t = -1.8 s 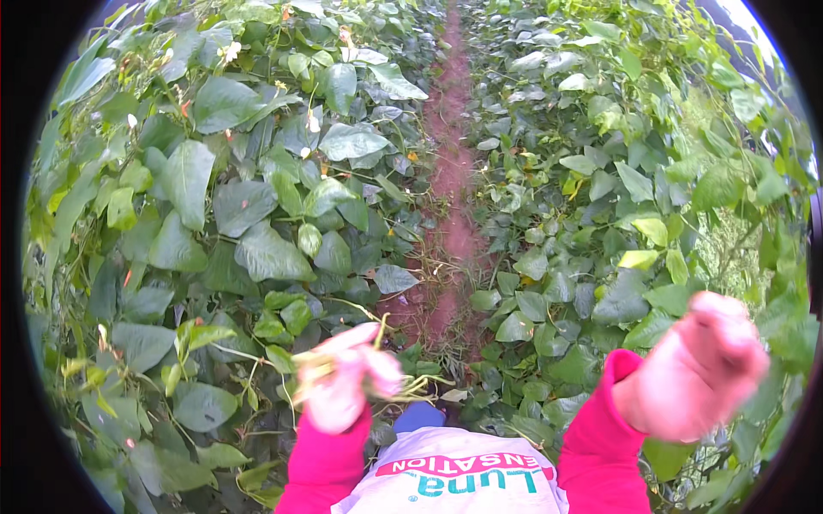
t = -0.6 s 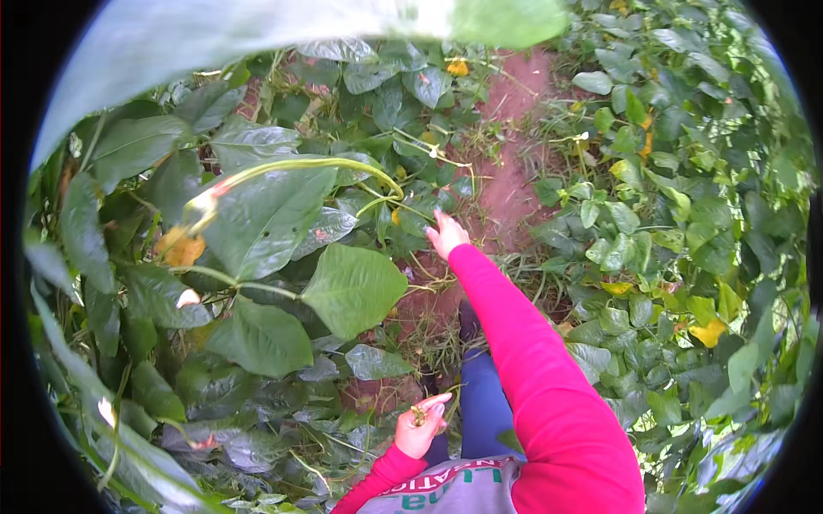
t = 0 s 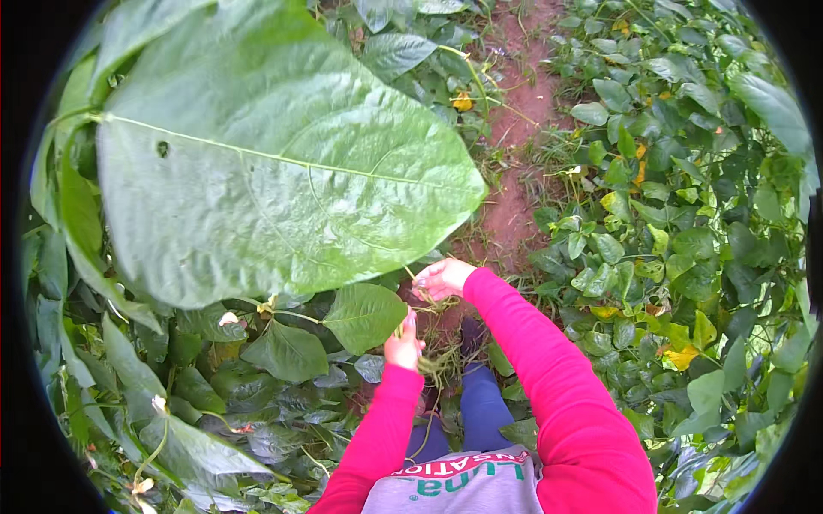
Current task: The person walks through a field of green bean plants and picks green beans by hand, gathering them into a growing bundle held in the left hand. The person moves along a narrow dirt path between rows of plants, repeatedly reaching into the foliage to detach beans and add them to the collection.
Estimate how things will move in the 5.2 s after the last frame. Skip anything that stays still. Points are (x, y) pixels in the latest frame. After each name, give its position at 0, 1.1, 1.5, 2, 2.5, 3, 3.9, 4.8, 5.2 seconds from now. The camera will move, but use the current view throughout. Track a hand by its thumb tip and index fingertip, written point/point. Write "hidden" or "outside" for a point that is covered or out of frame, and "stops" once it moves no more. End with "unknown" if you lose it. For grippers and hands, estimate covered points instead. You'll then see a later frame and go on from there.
bundle of green beans: (422, 357) (398, 335) (401, 357) (394, 328) (422, 326) (420, 280) (401, 243) (387, 219) (391, 230)
green bean pod: (411, 274) (375, 268) (371, 271) (363, 269) (414, 247) hidden hidden hidden hidden
green bean pod: hidden (426, 176) (426, 176) (426, 176) (426, 176) (426, 176) (410, 205) (389, 171) (399, 184)
left hand: (408, 317)/(405, 307) (367, 303)/(368, 301) (368, 320)/(366, 309) (346, 310)/(339, 294) (433, 314)/(421, 294) (428, 266)/(425, 260) (405, 217)/(402, 217) (383, 184)/(383, 183) (384, 197)/(383, 198)
right hand: (422, 284)/(415, 284) (376, 286)/(374, 287) (375, 277)/(367, 280) (353, 280)/(352, 287) (434, 280)/(434, 279) (431, 194)/(425, 186) (418, 207)/(407, 202) (392, 164)/(390, 167) (391, 168)/(384, 173)

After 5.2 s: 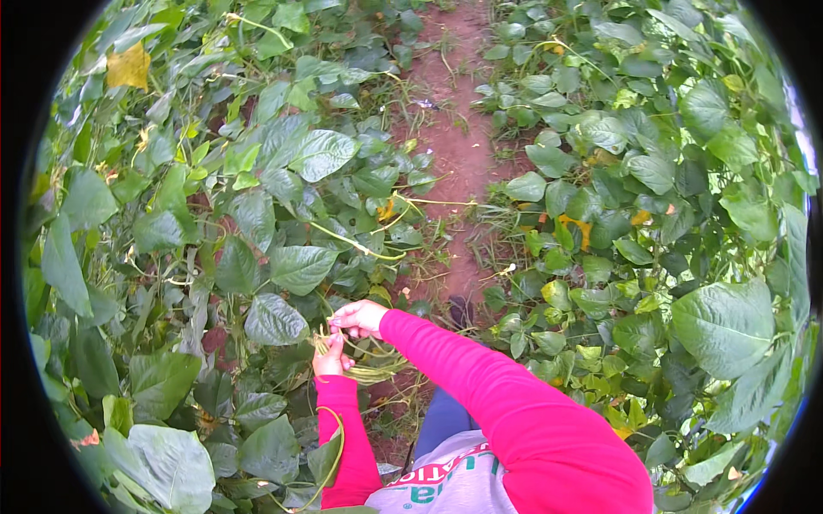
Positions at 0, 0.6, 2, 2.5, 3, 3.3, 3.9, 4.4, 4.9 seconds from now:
bundle of green beans: (350, 364) (346, 371) (422, 199) (384, 140) (376, 101) (367, 74) (354, 51) (435, 13) (464, 18)
green bean pod: hidden hidden hidden hidden (355, 92) (352, 78) (344, 49) hidden hidden
left hand: (336, 337)/(336, 333) (314, 350)/(331, 357) (444, 178)/(422, 169) (348, 110)/(353, 111) (372, 86)/(376, 88) (360, 60)/(366, 65) (347, 36)/(353, 42) (443, 11)/(444, 16) (468, 14)/(464, 15)
right hand: (334, 320)/(329, 322) (323, 311)/(325, 321) (456, 131)/(445, 135) (420, 122)/(421, 121) (387, 105)/(391, 103) (374, 88)/(370, 94) (350, 51)/(355, 54) (456, 14)/(447, 18) (591, 67)/(585, 76)

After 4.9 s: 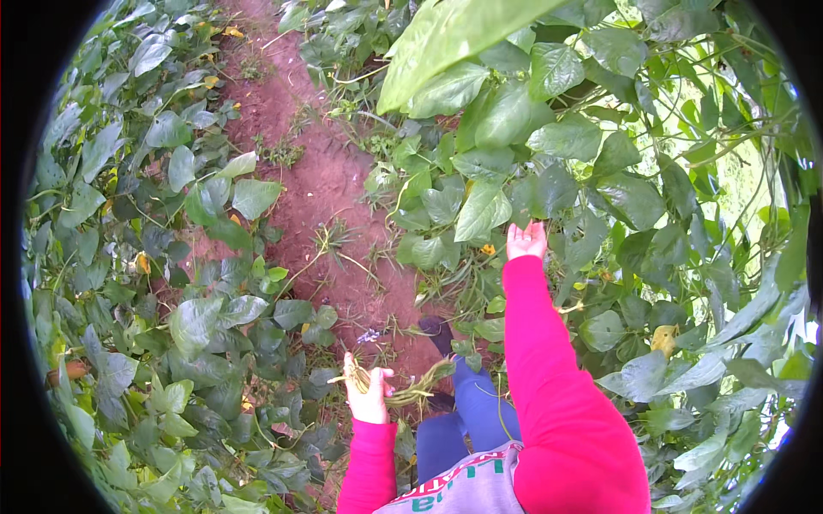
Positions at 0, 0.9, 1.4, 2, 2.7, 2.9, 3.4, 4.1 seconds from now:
bundle of green beans: (379, 389) (374, 461) (348, 453) (374, 337) (336, 357) (333, 354) (340, 369) (310, 378)
curved green bean pod: hidden (487, 273) (443, 309) (373, 321) hidden hidden hidden hidden
green bean pod: hidden hidden hidden (310, 250) (310, 250) (310, 250) (316, 326) (272, 369)
left hand: (375, 370)/(365, 356) (363, 447)/(376, 447) (337, 441)/(349, 441) (382, 331)/(375, 322) (324, 346)/(332, 346) (322, 338)/(321, 335) (337, 355)/(340, 351) (307, 364)/(304, 360)
right hand: (546, 222)/(536, 219) (535, 262)/(523, 254) (510, 261)/(507, 270) (372, 308)/(364, 306) (345, 295)/(339, 293) (321, 276)/(307, 262) (349, 330)/(350, 331) (297, 357)/(299, 356)

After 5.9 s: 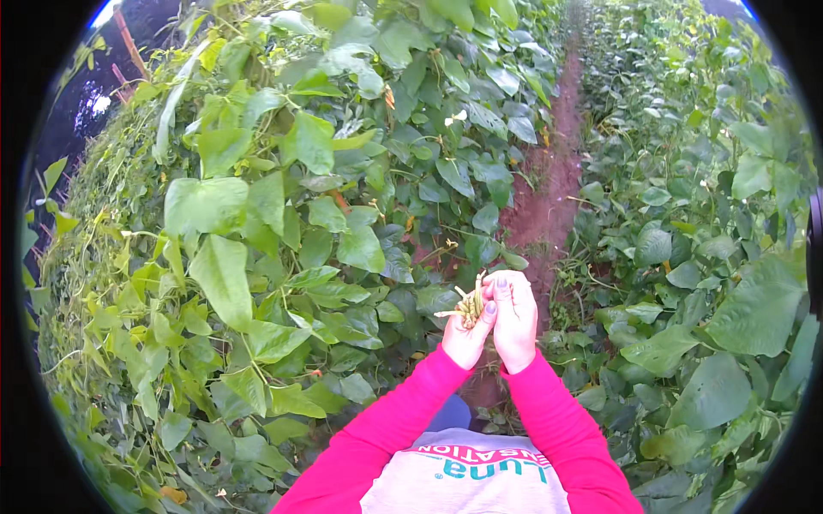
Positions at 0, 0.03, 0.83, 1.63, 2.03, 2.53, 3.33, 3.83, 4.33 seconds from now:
bundle of green beans: (469, 308) (471, 306) (358, 306) (362, 308) (361, 312) (363, 309) (369, 310) (414, 276) (570, 218)
green bean pod: hidden hidden hidden (384, 326) hidden hidden (403, 291) (418, 279) hidden
left hand: (492, 305)/(493, 289) (493, 303)/(495, 288) (348, 276)/(355, 280) (353, 278)/(355, 288) (352, 282)/(353, 288) (349, 274)/(353, 289) (361, 282)/(362, 295) (416, 257)/(416, 261) (581, 225)/(581, 226)
right hand: (502, 281)/(491, 284) (503, 279)/(493, 282) (409, 272)/(405, 264) (400, 334)/(404, 333) (397, 316)/(393, 314) (391, 299)/(393, 297) (405, 302)/(407, 302) (426, 281)/(432, 283) (615, 231)/(616, 224)

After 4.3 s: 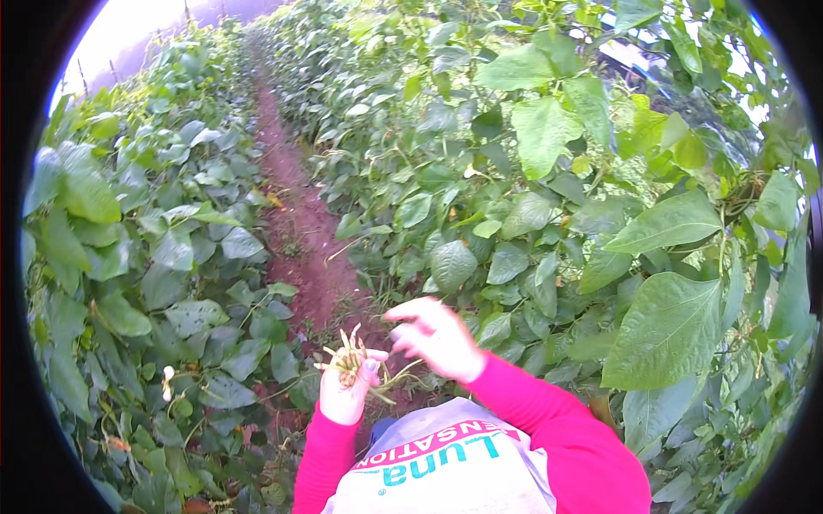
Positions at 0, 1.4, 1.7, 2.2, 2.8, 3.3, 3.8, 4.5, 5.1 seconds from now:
bundle of green beans: (351, 364) (368, 244) (377, 247) (390, 249) (384, 245) (384, 247) (358, 239) (245, 247) (307, 294)
left hand: (369, 362)/(368, 357) (389, 218)/(403, 208) (382, 206)/(397, 214) (381, 195)/(380, 212) (399, 206)/(394, 225) (397, 209)/(396, 226) (329, 203)/(349, 194) (237, 218)/(229, 203) (311, 269)/(307, 264)
right hand: (406, 330)/(400, 318) (538, 242)/(540, 243) (529, 241)/(534, 241) (532, 230)/(526, 231) (536, 241)/(536, 239) (523, 228)/(525, 241) (296, 203)/(314, 195) (236, 294)/(238, 294) (334, 340)/(332, 279)

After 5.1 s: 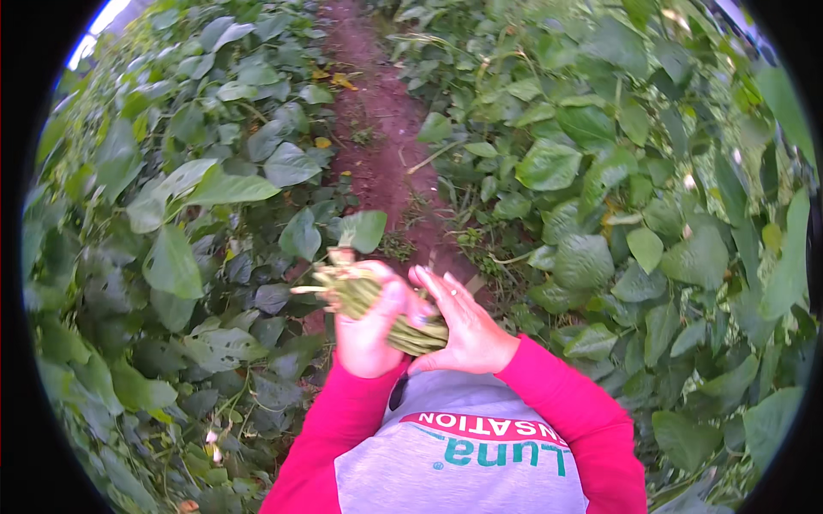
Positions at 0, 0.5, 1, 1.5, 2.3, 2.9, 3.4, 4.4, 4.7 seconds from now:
bundle of green beans: (382, 312) (393, 283) (327, 185) (298, 170) (332, 73) (354, 96) (355, 108) (364, 106) (367, 106)
bent green bean pod: hidden hidden hidden hidden hidden (455, 137) (455, 137) (431, 134) (424, 139)
left hand: (391, 288)/(383, 273) (413, 284)/(423, 265) (329, 167)/(325, 171) (291, 158)/(292, 165) (335, 68)/(330, 76) (361, 94)/(355, 97) (361, 107)/(353, 109) (365, 104)/(360, 108) (372, 105)/(367, 108)
right hand: (414, 363)/(421, 274) (403, 313)/(392, 284) (415, 227)/(417, 205) (466, 223)/(471, 225) (424, 132)/(423, 135) (473, 131)/(471, 130) (462, 113)/(464, 111) (446, 88)/(441, 89) (445, 95)/(445, 100)

